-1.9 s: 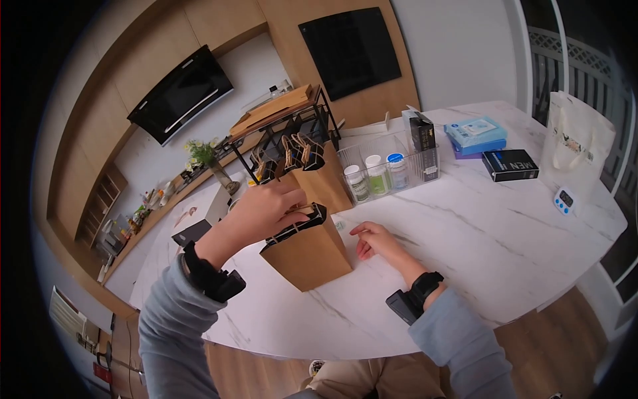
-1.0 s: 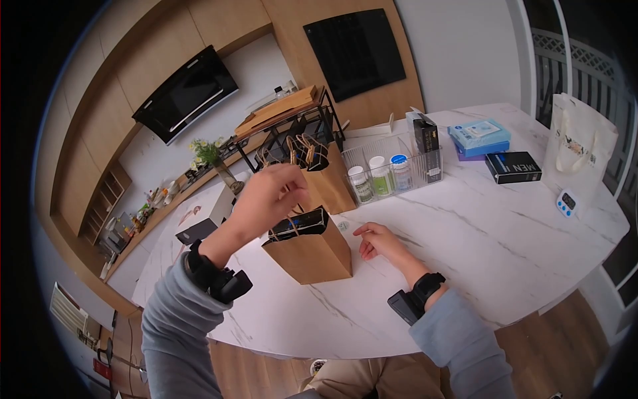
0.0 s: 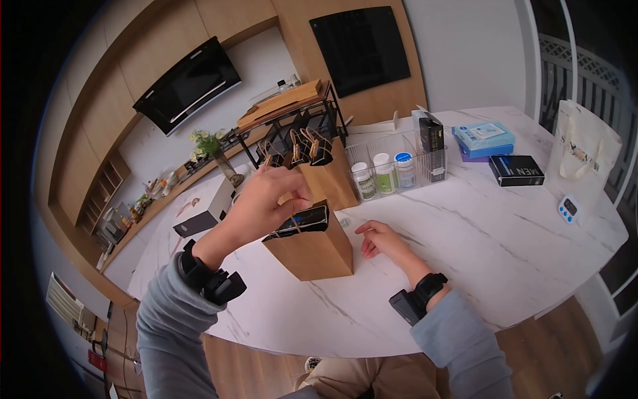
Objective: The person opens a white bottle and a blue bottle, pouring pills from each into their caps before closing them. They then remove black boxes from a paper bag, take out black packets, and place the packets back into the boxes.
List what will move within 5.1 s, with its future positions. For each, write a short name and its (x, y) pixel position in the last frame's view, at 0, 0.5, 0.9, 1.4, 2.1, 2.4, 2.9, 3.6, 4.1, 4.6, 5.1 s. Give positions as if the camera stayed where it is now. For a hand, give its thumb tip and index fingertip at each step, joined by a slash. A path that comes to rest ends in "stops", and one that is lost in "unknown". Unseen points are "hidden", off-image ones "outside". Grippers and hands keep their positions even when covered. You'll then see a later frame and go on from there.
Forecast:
brown paper bag: (311, 248) (307, 257) (251, 258) (231, 239) (249, 270) stops
black MEN box: (302, 219) (289, 227) (257, 221) (241, 227) (220, 236) stops
left hand: (304, 204)/(300, 200) (278, 214)/(272, 205) (242, 191)/(238, 189) (206, 177)/(203, 179) (226, 219)/(219, 206) (266, 175)/(253, 173) (271, 166)/(261, 168) (260, 160)/(245, 164) (272, 163)/(260, 170) (283, 164)/(268, 170) (279, 171)/(262, 168)

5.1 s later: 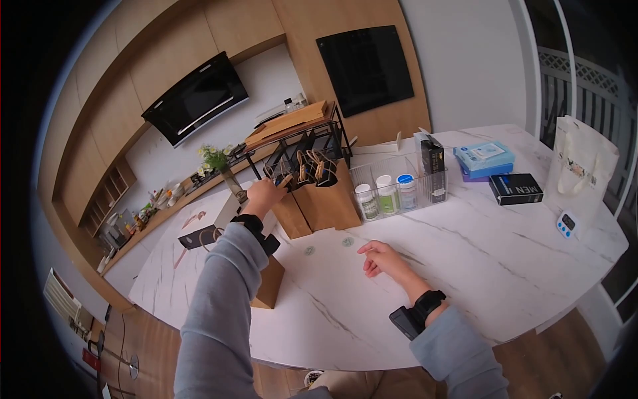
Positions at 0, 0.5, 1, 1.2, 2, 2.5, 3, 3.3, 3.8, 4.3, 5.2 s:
brown paper bag: (290, 214) (289, 214) (284, 210) (285, 210) (283, 217) (276, 215) stops
black MEN box: (284, 184) (282, 180) (275, 175) (276, 175) (277, 178) (250, 138) (326, 278) (319, 263) (306, 277) (292, 269) (292, 269)
left hand: (286, 190)/(269, 186) (280, 187)/(269, 189) (271, 171)/(258, 176) (272, 173)/(258, 179) (276, 181)/(262, 177) (231, 135)/(219, 135) (305, 240)/(298, 239) (300, 232)/(299, 230) (327, 269)/(331, 258) (312, 235)/(302, 235) (300, 172)/(289, 182)

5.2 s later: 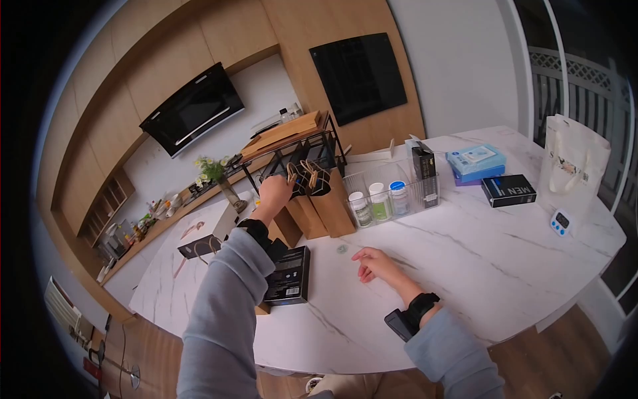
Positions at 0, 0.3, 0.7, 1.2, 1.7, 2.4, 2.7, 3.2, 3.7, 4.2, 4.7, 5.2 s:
black MEN box: (300, 184) (300, 184) (300, 184) (300, 184) (298, 187) (291, 188) (276, 161) (268, 200) (271, 256) (294, 268) stops
left hand: (294, 182)/(284, 192) (294, 184)/(286, 195) (298, 187)/(288, 195) (287, 184)/(286, 187) (305, 192)/(290, 194) (285, 178)/(272, 185) (260, 158)/(249, 164) (240, 157)/(234, 171) (285, 218)/(265, 218) (311, 215)/(298, 209) (318, 182)/(302, 194) (314, 182)/(309, 198)

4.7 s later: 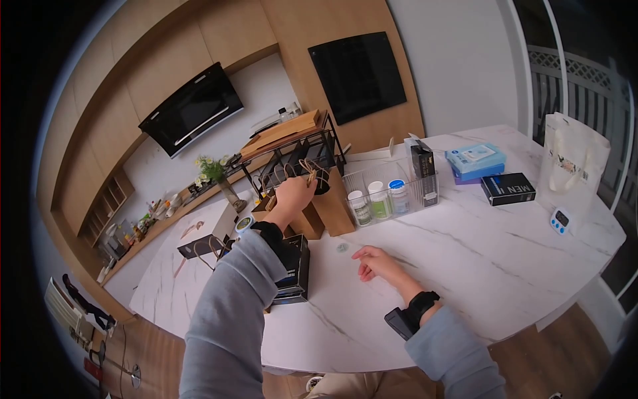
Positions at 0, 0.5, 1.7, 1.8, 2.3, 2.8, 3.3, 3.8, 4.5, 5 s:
brown paper bag: (332, 206) (332, 206) (332, 206) (332, 206) (332, 206) (332, 206) (332, 206) (326, 208) (318, 215) (321, 196)
black MEN box: (321, 184) (321, 184) (321, 184) (321, 184) (321, 184) (321, 184) (320, 182) (316, 178) (305, 177) (308, 163)
left hand: (317, 180)/(302, 193) (314, 181)/(309, 197) (324, 177)/(319, 192) (323, 175)/(318, 190) (314, 174)/(309, 181) (325, 187)/(307, 186) (326, 188)/(304, 193) (316, 178)/(301, 182) (304, 173)/(292, 183) (305, 161)/(290, 164)

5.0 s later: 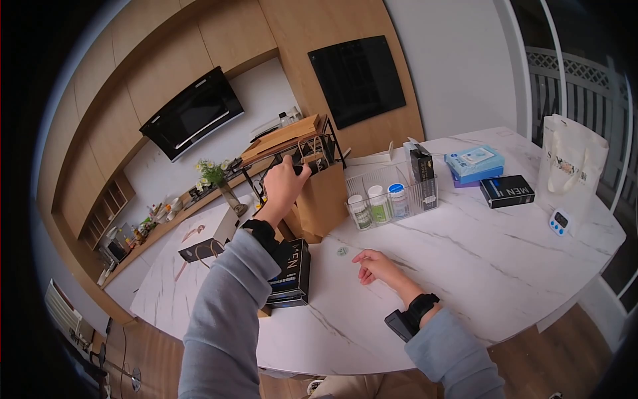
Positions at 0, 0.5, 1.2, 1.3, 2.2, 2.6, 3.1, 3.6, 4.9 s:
brown paper bag: (321, 200) (322, 189) (318, 208) (325, 220) (332, 237) (332, 237) (332, 237) (323, 235) (326, 218)
black MEN box: (308, 168) (304, 160) (307, 173) (319, 183) (267, 197) (265, 251) (273, 268) stops
left hand: (305, 165)/(291, 168) (295, 162)/(284, 167) (302, 167)/(288, 167) (309, 169)/(294, 170) (233, 152)/(231, 165) (251, 207)/(251, 215) (305, 238)/(307, 223) (308, 232)/(310, 222) (221, 284)/(214, 274)

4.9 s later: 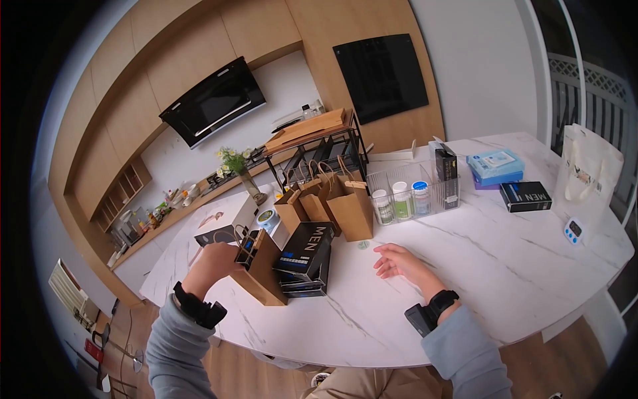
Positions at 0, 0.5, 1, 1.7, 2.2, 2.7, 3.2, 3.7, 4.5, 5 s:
brown paper bag: (260, 269) (260, 269) (260, 269) (260, 269) (260, 269) (252, 263) (251, 243) (245, 221) (256, 229) (254, 226)
black MEN box: (246, 249) (245, 249) (231, 226) (301, 238) (300, 244) stops
left hand: (241, 271)/(235, 260) (242, 261)/(232, 260) (220, 222)/(208, 216) (272, 257)/(269, 245) (241, 269)/(225, 261) (242, 272)/(233, 257) (244, 250)/(236, 238) (238, 225)/(229, 223) (246, 238)/(239, 234) (243, 232)/(236, 226)

